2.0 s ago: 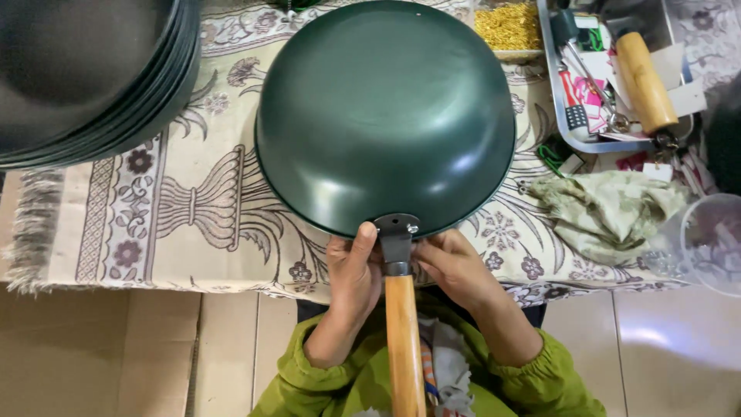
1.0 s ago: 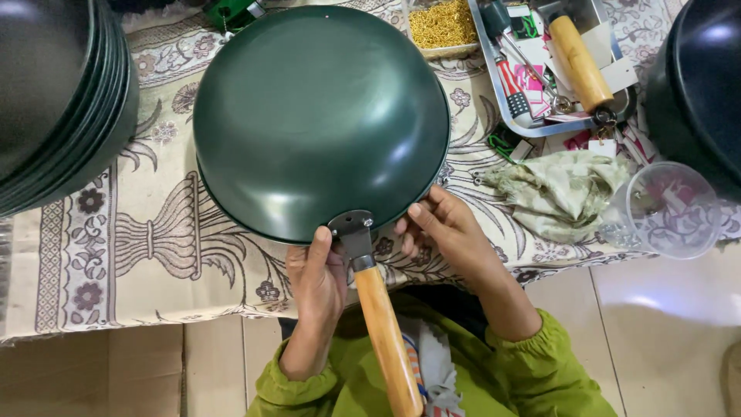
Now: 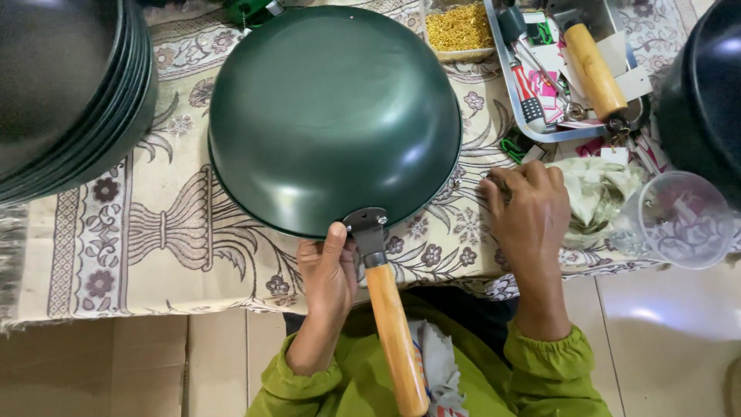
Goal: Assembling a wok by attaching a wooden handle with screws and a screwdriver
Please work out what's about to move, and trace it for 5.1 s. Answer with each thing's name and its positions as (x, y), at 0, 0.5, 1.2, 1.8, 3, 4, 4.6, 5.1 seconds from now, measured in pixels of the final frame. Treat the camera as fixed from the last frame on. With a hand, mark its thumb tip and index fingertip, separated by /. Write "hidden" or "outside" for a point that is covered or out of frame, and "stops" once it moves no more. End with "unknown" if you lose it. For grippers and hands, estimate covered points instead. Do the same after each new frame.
dark green wok: (335, 122) (331, 122) (331, 126) (327, 129) stops
small silver nut: hidden hidden hidden hidden (480, 192) (391, 231) (332, 244) (329, 243)
left hand: (338, 226)/(325, 206) (336, 223)/(327, 205) (335, 231)/(329, 217) (335, 230)/(327, 217) (336, 228)/(327, 211) (338, 231)/(330, 220) stops
right hand: (482, 180)/(494, 173) (481, 188)/(493, 180) (484, 194)/(489, 188) (474, 191)/(477, 186) (486, 194)/(483, 193) (393, 226)/(399, 229) (339, 239)/(338, 239) (329, 241)/(333, 236)

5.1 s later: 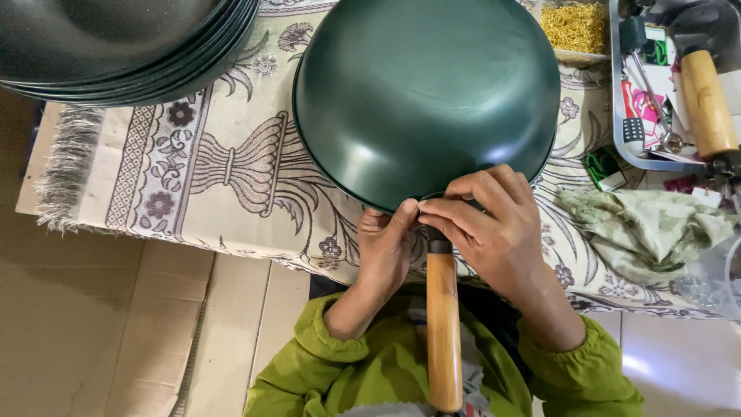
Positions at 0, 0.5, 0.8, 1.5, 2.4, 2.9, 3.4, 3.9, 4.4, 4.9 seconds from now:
left hand: (411, 204)/(405, 192) (399, 202)/(400, 201) (400, 202)/(402, 191) (400, 202)/(403, 190) (401, 201)/(401, 196) (400, 202)/(401, 197) (400, 203)/(403, 192) (399, 203)/(394, 217) (400, 202)/(401, 200) (396, 204)/(399, 185)
right hand: (421, 208)/(427, 204) (416, 207)/(424, 206) (418, 204)/(423, 209) (422, 206)/(423, 209) (420, 206)/(425, 204) (423, 205)/(427, 209) (420, 214)/(427, 203) (441, 200)/(419, 206) (428, 206)/(428, 205) (425, 210)/(423, 204)

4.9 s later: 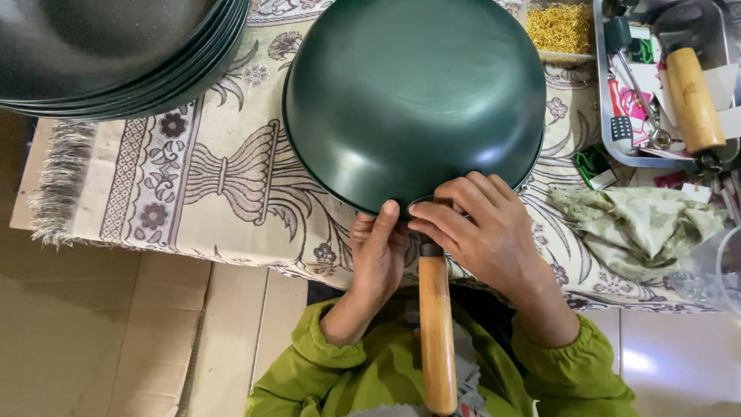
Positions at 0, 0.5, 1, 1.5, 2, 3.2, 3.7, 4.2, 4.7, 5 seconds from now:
right hand: (412, 215)/(411, 209) (417, 211)/(414, 213) (416, 212)/(417, 217) (418, 212)/(416, 200) (412, 207)/(404, 208) (408, 209)/(414, 212) (412, 214)/(413, 218) (444, 204)/(441, 198) (447, 213)/(445, 199) (449, 213)/(448, 198)

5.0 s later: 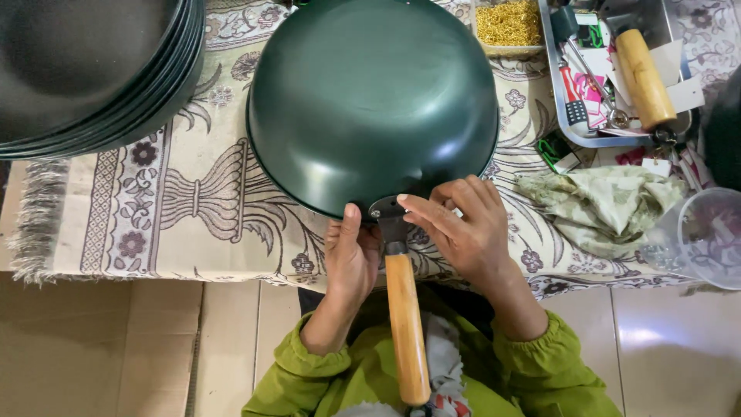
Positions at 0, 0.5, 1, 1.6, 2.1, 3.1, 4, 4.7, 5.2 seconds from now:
wooden handle with black bracket: (405, 312) (401, 314) (402, 314) (404, 319) (403, 322) (404, 330) (406, 328) stops
small silver screw: hidden hidden (497, 171) (493, 174) (483, 187) hidden (394, 215) stops
left hand: (352, 202)/(358, 184) (391, 212)/(364, 184) (386, 215)/(358, 183) (374, 216)/(357, 185) (370, 217)/(360, 187) (374, 225)/(360, 189) (376, 223)/(357, 188) (383, 220)/(368, 189) (376, 218)/(362, 190)
right hand: (406, 210)/(400, 196) (469, 188)/(472, 169) (499, 173)/(501, 172) (495, 180)/(493, 173) (480, 190)/(485, 186) (406, 207)/(399, 189) (412, 237)/(401, 204) (434, 237)/(419, 223) (549, 188)/(543, 160)

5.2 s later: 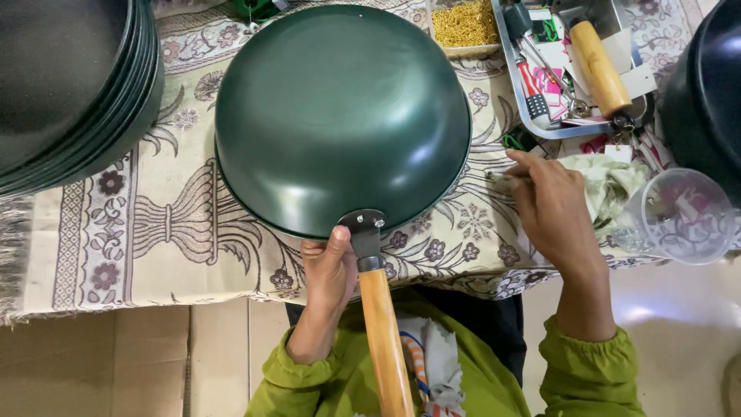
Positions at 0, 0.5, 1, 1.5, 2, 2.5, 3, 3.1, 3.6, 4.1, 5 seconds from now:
dark green wok: (343, 122) (341, 125) (336, 127) (330, 129) stops
small silver nut: (489, 175) (484, 173) (458, 179) (339, 232) stops
left hand: (347, 224)/(330, 198) (347, 225)/(332, 197) (344, 232)/(339, 204) stops
right hand: (514, 180)/(506, 153) (487, 175)/(490, 168) (459, 176)/(469, 179) (347, 226)/(351, 225) (344, 226)/(347, 221) (349, 227)/(346, 223) (340, 226)/(351, 223) (341, 226)/(350, 221) (340, 236)/(350, 222) (343, 233)/(347, 221) (347, 230)/(350, 222)

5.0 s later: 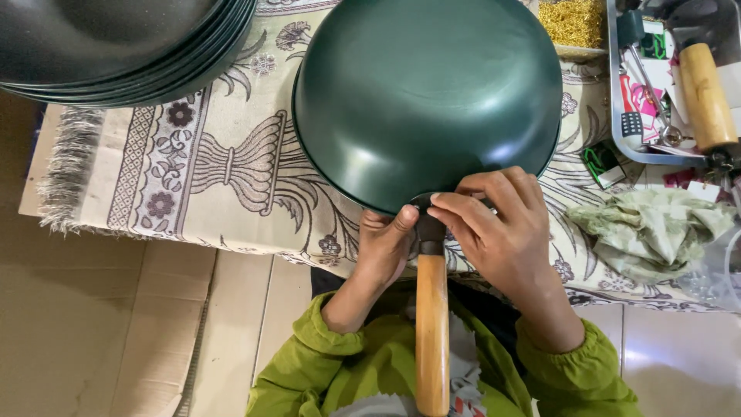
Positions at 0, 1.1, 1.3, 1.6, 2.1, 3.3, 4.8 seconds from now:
left hand: (412, 210)/(414, 182) (420, 202)/(410, 167) (420, 204)/(409, 169) (423, 201)/(411, 166) (422, 202)/(413, 170) (398, 209)/(401, 195) (406, 196)/(412, 198)
right hand: (431, 204)/(438, 197) (432, 212)/(433, 194) (440, 211)/(440, 199) (444, 208)/(432, 200) (441, 206)/(435, 202) (464, 206)/(466, 206) (445, 204)/(442, 205)

